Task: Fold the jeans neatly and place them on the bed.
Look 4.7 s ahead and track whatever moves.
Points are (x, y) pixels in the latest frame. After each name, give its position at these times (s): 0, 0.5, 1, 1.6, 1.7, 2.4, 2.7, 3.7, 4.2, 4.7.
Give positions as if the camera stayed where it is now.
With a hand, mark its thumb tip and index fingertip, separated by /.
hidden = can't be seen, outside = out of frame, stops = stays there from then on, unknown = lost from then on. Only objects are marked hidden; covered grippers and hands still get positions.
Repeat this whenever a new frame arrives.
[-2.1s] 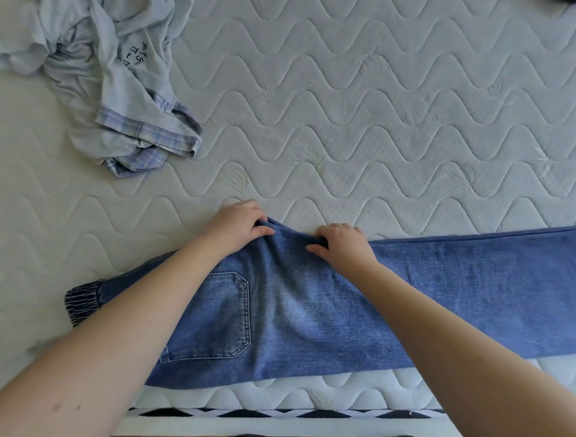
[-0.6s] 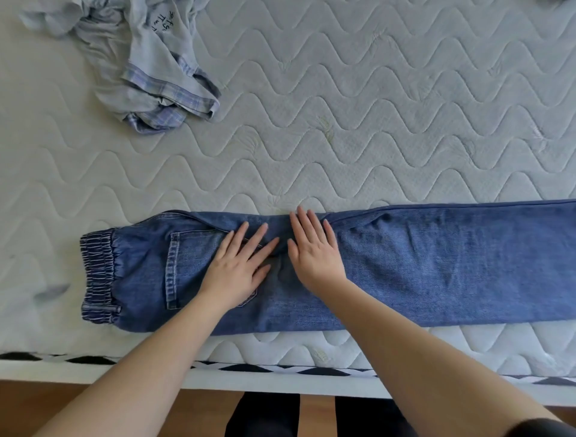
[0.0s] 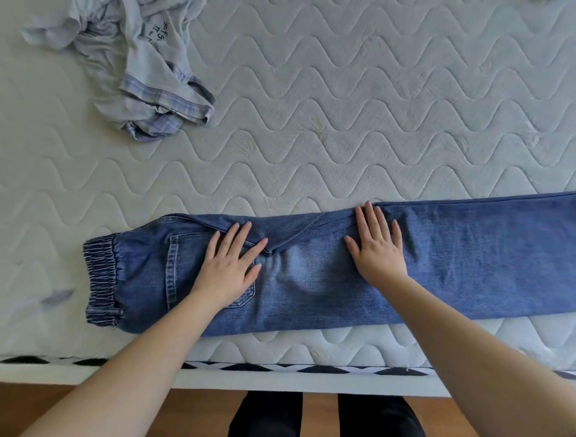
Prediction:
blue denim jeans: (351, 268) (351, 268) (351, 268) (410, 256) (415, 257) (380, 276) (315, 273) (280, 272) stops
left hand: (257, 264)/(259, 238) (306, 229)/(299, 223) (421, 240)/(427, 223) (481, 259)/(511, 232) (483, 260)/(509, 233) (479, 164)/(477, 196) (337, 182)/(358, 206) (273, 228)/(270, 235) (279, 228)/(271, 224) (305, 229)/(308, 199)
right hand: (349, 236)/(361, 208) (424, 239)/(439, 216) (556, 250)/outside outside outside (463, 247)/(471, 199) (366, 264)/(371, 215) (309, 262)/(301, 242) (335, 254)/(325, 235) (357, 235)/(361, 206)

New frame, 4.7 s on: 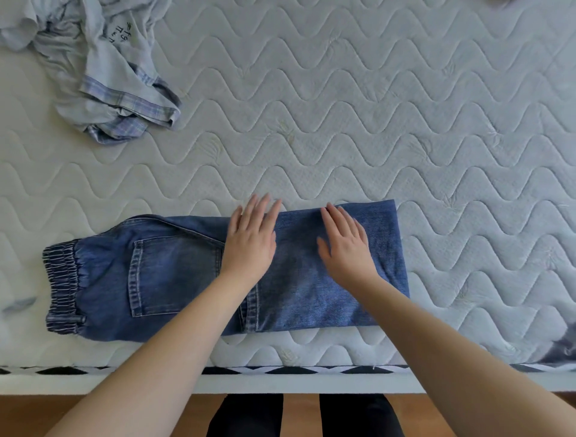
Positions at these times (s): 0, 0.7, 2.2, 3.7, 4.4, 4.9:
blue denim jeans: (243, 273) (243, 273) (243, 273) (232, 309) (317, 266) (320, 270)
left hand: (271, 231)/(273, 202) (288, 251)/(280, 210) (157, 293)/(159, 267) (117, 383)/(156, 310) (385, 263)/(358, 249) (308, 234)/(302, 204)
right hand: (322, 236)/(326, 208) (364, 245)/(379, 216) (250, 255)/(243, 238) (291, 215)/(258, 225) (423, 225)/(383, 225) (368, 260)/(391, 229)

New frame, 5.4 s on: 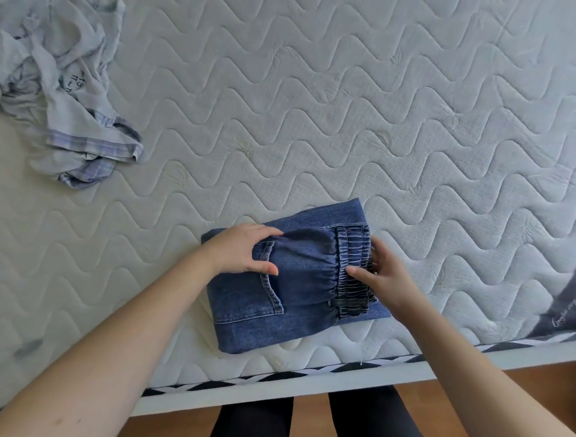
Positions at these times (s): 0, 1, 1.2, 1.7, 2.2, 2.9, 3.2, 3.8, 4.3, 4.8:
blue denim jeans: (295, 278) (293, 275) (293, 275) (293, 277) (293, 283) outside hidden hidden hidden hidden
left hand: (278, 270)/(281, 231) (283, 268)/(280, 237) (271, 257)/(274, 233) (237, 276)/(227, 274) (234, 288)/(221, 270) outside/(259, 350) outside unknown
right hand: (345, 267)/(350, 237) (329, 249)/(347, 219) (338, 242)/(354, 217) (330, 246)/(340, 242) (342, 268)/(356, 244) outside unknown

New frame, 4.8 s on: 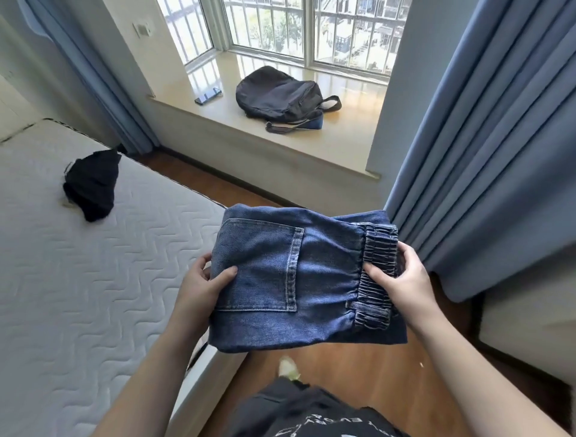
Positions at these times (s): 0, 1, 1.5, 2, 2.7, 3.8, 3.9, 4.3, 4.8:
blue denim jeans: (306, 278) (294, 165) (264, 150) (203, 163) (159, 177) (156, 212) stops
left hand: (235, 270)/(227, 256) (248, 173)/(240, 164) (223, 172)/(210, 167) (164, 188)/(152, 184) (132, 202)/(119, 200) (145, 239)/(141, 246) (145, 240)/(143, 247) (148, 223)/(133, 221) (159, 232)/(150, 236)
right hand: (362, 267)/(382, 244) (325, 151)/(336, 138) (285, 130)/(286, 120) (227, 139)/(224, 129) (177, 157)/(175, 151) (174, 200)/(183, 195) (176, 200)/(185, 197) (162, 196)/(156, 185) (168, 208)/(160, 203)

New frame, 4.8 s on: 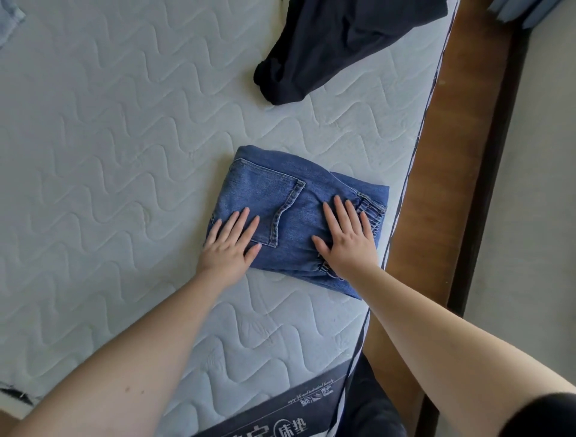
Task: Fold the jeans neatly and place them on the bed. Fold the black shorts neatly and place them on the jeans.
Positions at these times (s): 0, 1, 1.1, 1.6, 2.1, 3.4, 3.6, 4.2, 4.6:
left hand: (256, 245)/(252, 220) outside unknown
right hand: (316, 235)/(328, 204) outside unknown

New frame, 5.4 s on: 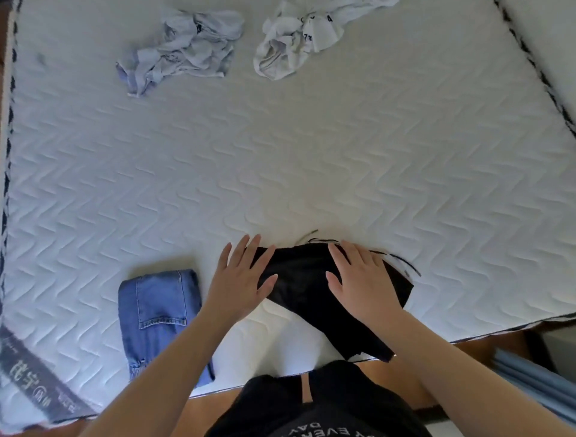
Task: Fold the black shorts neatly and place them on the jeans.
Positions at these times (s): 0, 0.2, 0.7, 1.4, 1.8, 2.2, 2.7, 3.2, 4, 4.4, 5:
black drawstring shorts: (328, 293) (328, 293) (326, 289) (321, 298) (307, 297) (296, 279) (289, 297) (286, 307) (294, 296) (264, 317) (274, 359)
left hand: (272, 273)/(268, 249) (274, 269)/(269, 249) (265, 252)/(262, 247) (246, 281)/(248, 271) (217, 282)/(236, 270) (207, 272)/(222, 248) (243, 272)/(263, 246) (246, 247)/(242, 226) (241, 302)/(255, 292) (159, 277)/(163, 289) (179, 308)/(191, 269)
right hand: (330, 272)/(336, 246) (314, 263)/(319, 240) (322, 254)/(316, 238) (337, 275)/(334, 265) (360, 279)/(350, 275) (370, 246)/(362, 239) (313, 271)/(317, 240) (308, 248)/(313, 249) (369, 245)/(374, 241) (405, 271)/(395, 252) (409, 296)/(412, 259)

